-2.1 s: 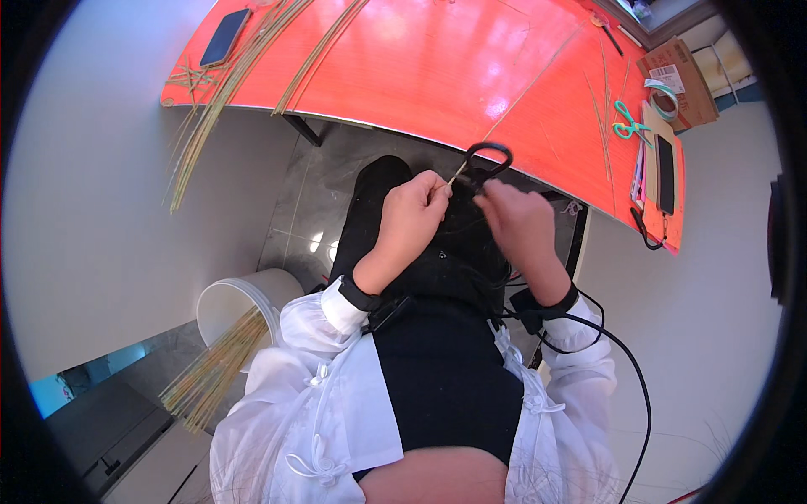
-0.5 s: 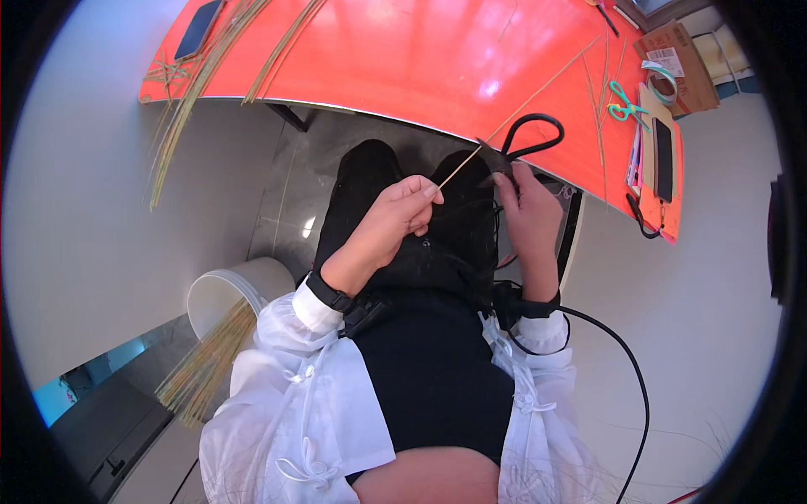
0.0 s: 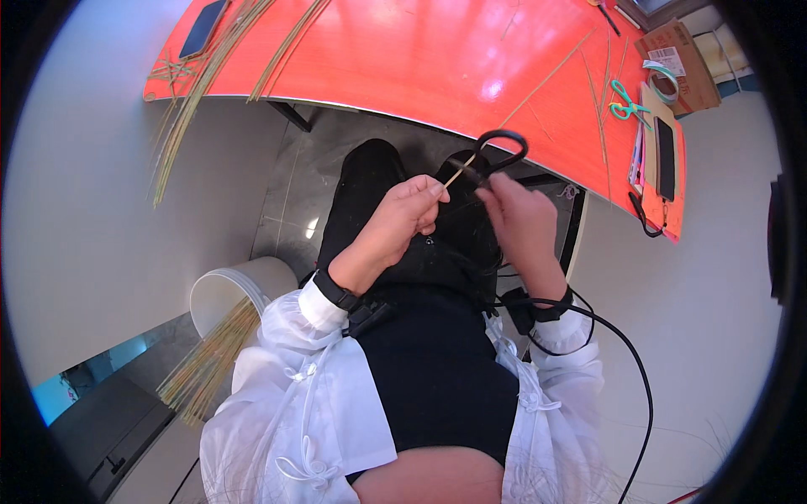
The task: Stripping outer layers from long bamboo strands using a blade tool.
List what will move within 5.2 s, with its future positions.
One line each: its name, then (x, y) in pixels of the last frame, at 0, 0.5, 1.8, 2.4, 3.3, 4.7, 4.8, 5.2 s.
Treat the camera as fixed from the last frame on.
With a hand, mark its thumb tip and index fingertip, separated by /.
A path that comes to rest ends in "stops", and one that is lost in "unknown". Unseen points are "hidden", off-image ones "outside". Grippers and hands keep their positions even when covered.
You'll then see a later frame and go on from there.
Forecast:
large black scissors: (484, 180) (487, 174) (570, 143) (577, 142) (573, 136) (567, 145) (564, 147) (504, 159)
long thin bamboo strand: (503, 121) (504, 121) (521, 3) (542, 16) (515, 10) (504, 36) (502, 43) (496, 97)
left hand: (439, 183)/(442, 199) (438, 179)/(443, 195) (432, 78)/(423, 89) (443, 90)/(430, 98) (439, 86)/(429, 93) (432, 119)/(438, 132) (432, 125)/(439, 139) (428, 168)/(433, 181)
right hand: (482, 192)/(496, 190) (483, 187)/(497, 186) (561, 145)/(552, 142) (573, 143)/(563, 135) (565, 143)/(555, 143) (556, 151)/(548, 151) (553, 154)/(545, 154) (500, 171)/(511, 167)

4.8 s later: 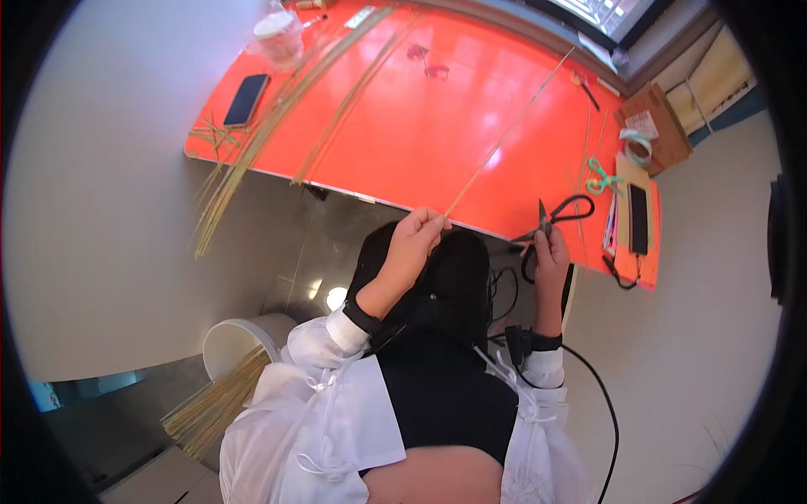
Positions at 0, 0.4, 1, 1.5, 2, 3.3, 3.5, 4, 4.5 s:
large black scissors: (545, 227) (496, 240) (491, 241) (485, 238) (490, 236) (470, 249) (479, 236) stops
long thin bamboo strand: (497, 147) (490, 193) (490, 204) (489, 198) (490, 198) (489, 199) (489, 199) (486, 201) hidden
left hand: (440, 216)/(445, 227) (435, 249)/(440, 260) stops
right hand: (536, 233)/(530, 234) (492, 251)/(501, 246) (487, 252)/(496, 247) (484, 248)/(493, 244) (483, 252)/(492, 248) (470, 255)/(484, 254) (474, 250)/(488, 250) (474, 249)/(488, 249) (470, 255)/(484, 254)

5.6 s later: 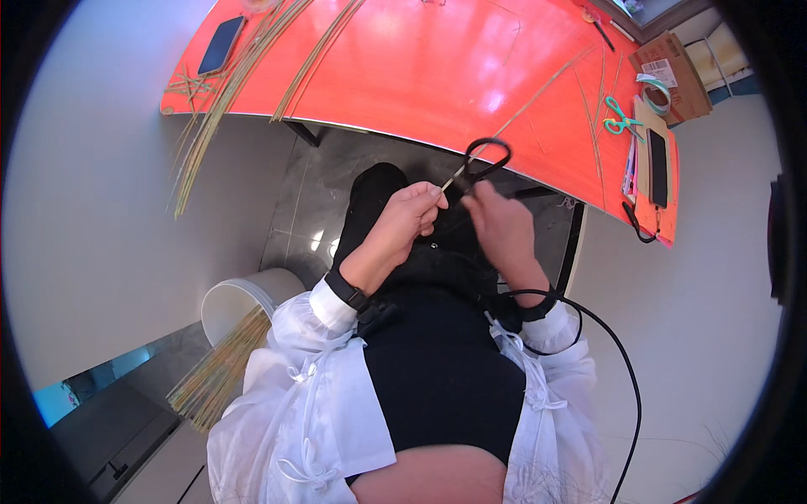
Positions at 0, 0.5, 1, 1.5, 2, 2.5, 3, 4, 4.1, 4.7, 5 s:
large black scissors: (470, 185) (482, 173) (477, 176) (463, 191) (498, 169) (480, 185) (484, 180) (483, 179) (483, 179) (495, 177) (487, 176)
left hand: (436, 189)/(439, 205) (436, 189)/(441, 203) (436, 188)/(441, 201) (436, 186)/(441, 200) (432, 186)/(439, 198) (438, 187)/(446, 197) (436, 186)/(443, 198) (439, 176)/(448, 180) (439, 175)/(448, 179) (437, 184)/(446, 193) (437, 185)/(444, 196)
right hand: (469, 198)/(483, 196) (471, 193)/(484, 190) (472, 193)/(486, 190) (467, 200)/(481, 196) (489, 182)/(503, 182) (478, 193)/(494, 194) (477, 194)/(490, 193) (478, 192)/(492, 188) (478, 192)/(491, 188) (487, 191)/(496, 187) (478, 190)/(493, 190)

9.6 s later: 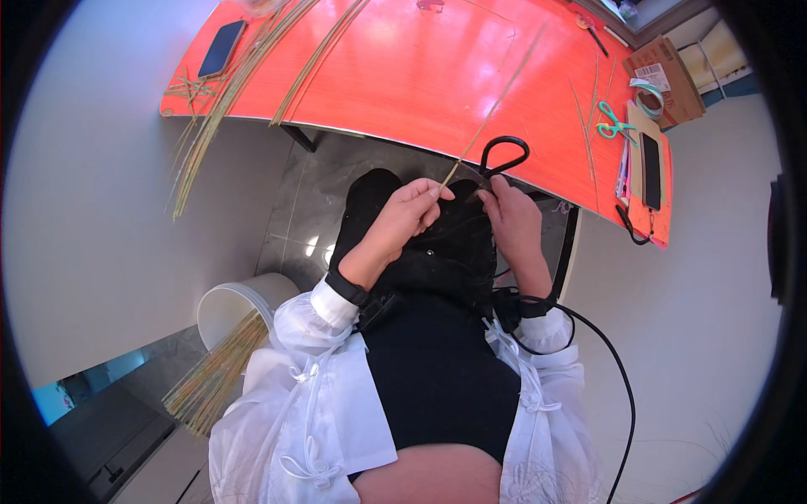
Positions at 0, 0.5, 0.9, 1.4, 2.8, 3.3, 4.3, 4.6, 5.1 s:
large black scissors: (485, 180) (481, 180) (473, 188) (486, 176) (481, 183) (491, 176) (471, 191) (472, 190) (482, 181)
long thin bamboo strand: (483, 125) (486, 132) (484, 130) (484, 132) (479, 140) (477, 142) (473, 151) stops

